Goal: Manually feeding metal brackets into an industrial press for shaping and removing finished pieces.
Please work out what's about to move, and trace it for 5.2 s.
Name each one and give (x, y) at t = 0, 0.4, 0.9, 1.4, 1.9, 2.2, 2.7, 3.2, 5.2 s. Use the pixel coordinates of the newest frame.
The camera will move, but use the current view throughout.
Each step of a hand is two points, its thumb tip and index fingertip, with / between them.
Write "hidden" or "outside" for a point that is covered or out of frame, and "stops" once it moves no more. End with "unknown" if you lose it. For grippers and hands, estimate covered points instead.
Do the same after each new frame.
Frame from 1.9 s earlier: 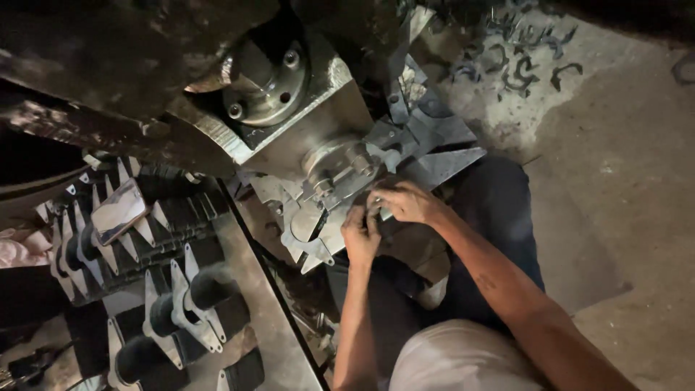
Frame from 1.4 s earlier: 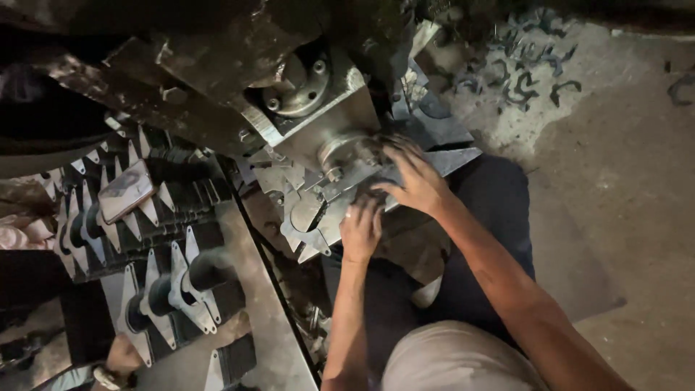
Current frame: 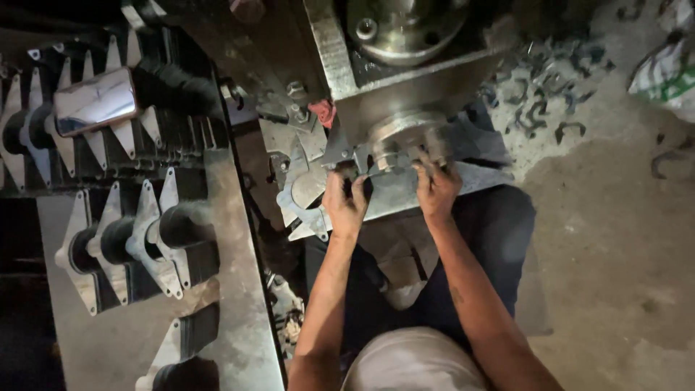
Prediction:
metal bracket with curved notch: (391, 162) (392, 160) (384, 151) (411, 177) (394, 184) (385, 188) (370, 205) (371, 204) hidden
metal bracket with curved notch: (293, 200) (293, 200) (293, 200) (289, 186) (289, 190) (287, 189) (289, 192) (285, 202) (279, 212)
left hand: (359, 174)/(352, 170) (358, 175)/(351, 171) (346, 184)/(341, 179) (266, 190)/(271, 202) (283, 186)/(272, 200) (286, 186)/(275, 201) (286, 189)/(275, 191) (294, 204)/(277, 197) unknown
right hand: (418, 161)/(418, 148) (417, 160)/(424, 152) (413, 164)/(420, 153) (462, 163)/(465, 161) (445, 176)/(448, 169) (434, 183)/(439, 175) (401, 199)/(406, 195) (409, 194)/(411, 190) (378, 201)/(375, 192)

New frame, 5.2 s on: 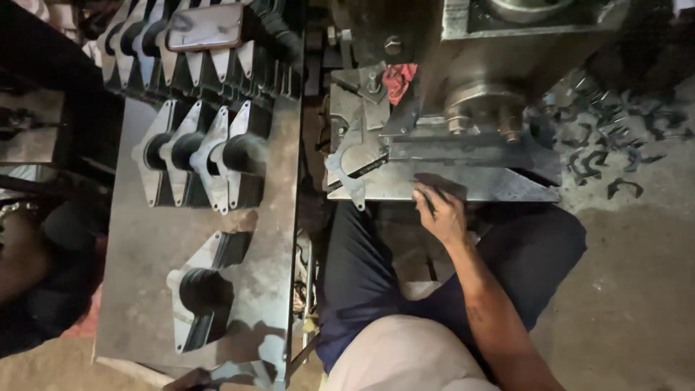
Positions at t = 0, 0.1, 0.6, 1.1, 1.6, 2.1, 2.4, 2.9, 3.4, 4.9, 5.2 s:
metal bracket with curved notch: (341, 165) (341, 165) (341, 165) (341, 165) (341, 165) (341, 165) (341, 165) (341, 165) (341, 165) (397, 154) (390, 142)
right hand: (417, 193)/(416, 184) (415, 194)/(414, 185) (411, 193)/(409, 186) (401, 195)/(398, 188) (403, 199)/(401, 190) (400, 203)/(398, 194) (400, 204)/(399, 194) (400, 205)/(399, 195) (401, 206)/(399, 195) (421, 174)/(415, 184) (421, 162)/(417, 173)

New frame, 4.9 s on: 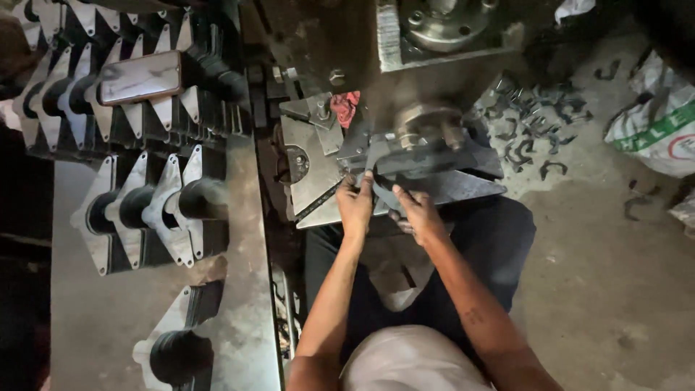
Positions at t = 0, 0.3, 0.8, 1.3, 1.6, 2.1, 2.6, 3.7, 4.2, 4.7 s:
metal bracket with curved notch: (375, 174) (367, 163) (369, 169) (378, 167) (387, 165) (404, 164) (426, 179) (438, 163) (450, 165) (407, 157)
left hand: (368, 174)/(367, 182) (371, 181)/(371, 187) (373, 193)/(372, 196) (374, 198)/(372, 200) (378, 200)/(374, 203) (373, 175)/(371, 159) (399, 189)/(403, 186) (408, 202)/(408, 197) (432, 171)/(442, 149) (376, 178)/(368, 173)
right hand: (397, 187)/(392, 196) (395, 175)/(393, 186) (393, 173)/(390, 189) (392, 175)/(392, 192) (396, 168)/(397, 182) (416, 168)/(403, 167) (409, 189)/(406, 184) (409, 186)/(405, 173) (441, 178)/(451, 159) (431, 169)/(429, 163)

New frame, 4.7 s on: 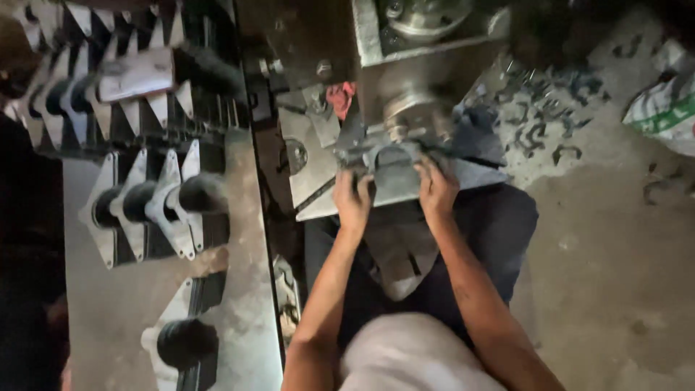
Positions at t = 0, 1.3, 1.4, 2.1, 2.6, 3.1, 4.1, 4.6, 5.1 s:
stack of flat metal brackets: (182, 337) (182, 337) (182, 337) (193, 343) (243, 335) (267, 303) (300, 185) (300, 164) (295, 174)
left hand: (369, 176)/(360, 171) (332, 231)/(321, 214) (306, 275)/(296, 254) (170, 347)/(178, 326) (227, 348)/(226, 334) (257, 315)/(251, 304) (289, 184)/(279, 176) (292, 163)/(282, 154) (280, 164)/(266, 169)
right hand: (423, 165)/(421, 159) (444, 136)/(451, 137) (483, 125)/(486, 129) (232, 362)/(218, 337) (278, 351)/(275, 304) (300, 337)/(294, 311) (338, 213)/(328, 217) (343, 205)/(329, 207) (366, 236)/(362, 232)

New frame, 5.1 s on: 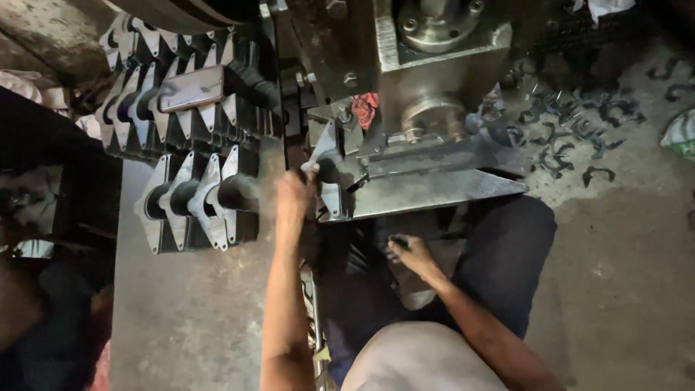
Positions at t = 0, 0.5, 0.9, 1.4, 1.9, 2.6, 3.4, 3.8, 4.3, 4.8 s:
metal bracket with curved notch: hidden (386, 195) (389, 173) (387, 172) (380, 177) (397, 180) (435, 167) (442, 167) (429, 164) (413, 166)
left hand: (312, 168)/(298, 173) (373, 184)/(362, 186) (378, 181)/(384, 193) (386, 209)/(385, 213) (388, 214)/(379, 200) (396, 180)/(397, 180) (409, 214)/(409, 209) (413, 211)/(417, 197) (408, 178)/(409, 166) (395, 187)/(383, 180)
right hand: (389, 243)/(385, 240) (409, 216)/(389, 224) (406, 187)/(403, 197) (406, 188)/(404, 198) (406, 183)/(399, 195) (431, 197)/(423, 194) (413, 196)/(409, 190) (428, 175)/(450, 150) (438, 184)/(453, 162) (428, 186)/(433, 161)

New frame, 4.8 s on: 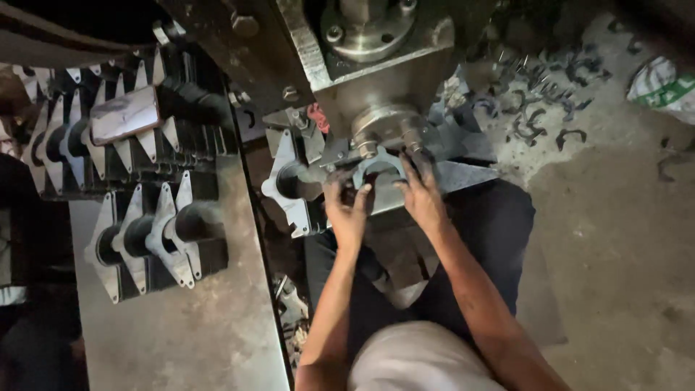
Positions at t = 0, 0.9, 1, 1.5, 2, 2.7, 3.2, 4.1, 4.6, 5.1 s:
metal bracket with curved notch: hidden hidden hidden hidden (363, 201) (352, 175) (375, 173) (402, 153) (400, 153) (405, 145)
left hand: (365, 187)/(352, 181) (352, 185)/(347, 182) (353, 182)/(345, 181) (266, 182)/(253, 193) (350, 197)/(349, 203) (356, 196)/(357, 202) (366, 181)/(360, 166) (374, 196)/(374, 196) (376, 193)/(376, 193) (388, 168)/(392, 148)
right hand: (399, 181)/(399, 156) (398, 165)/(408, 156) (397, 165)/(408, 156) (423, 153)/(428, 150) (385, 210)/(381, 216) (376, 188)/(375, 197) (404, 179)/(391, 184) (388, 186)/(384, 179) (385, 180)/(389, 157) (409, 174)/(418, 155)

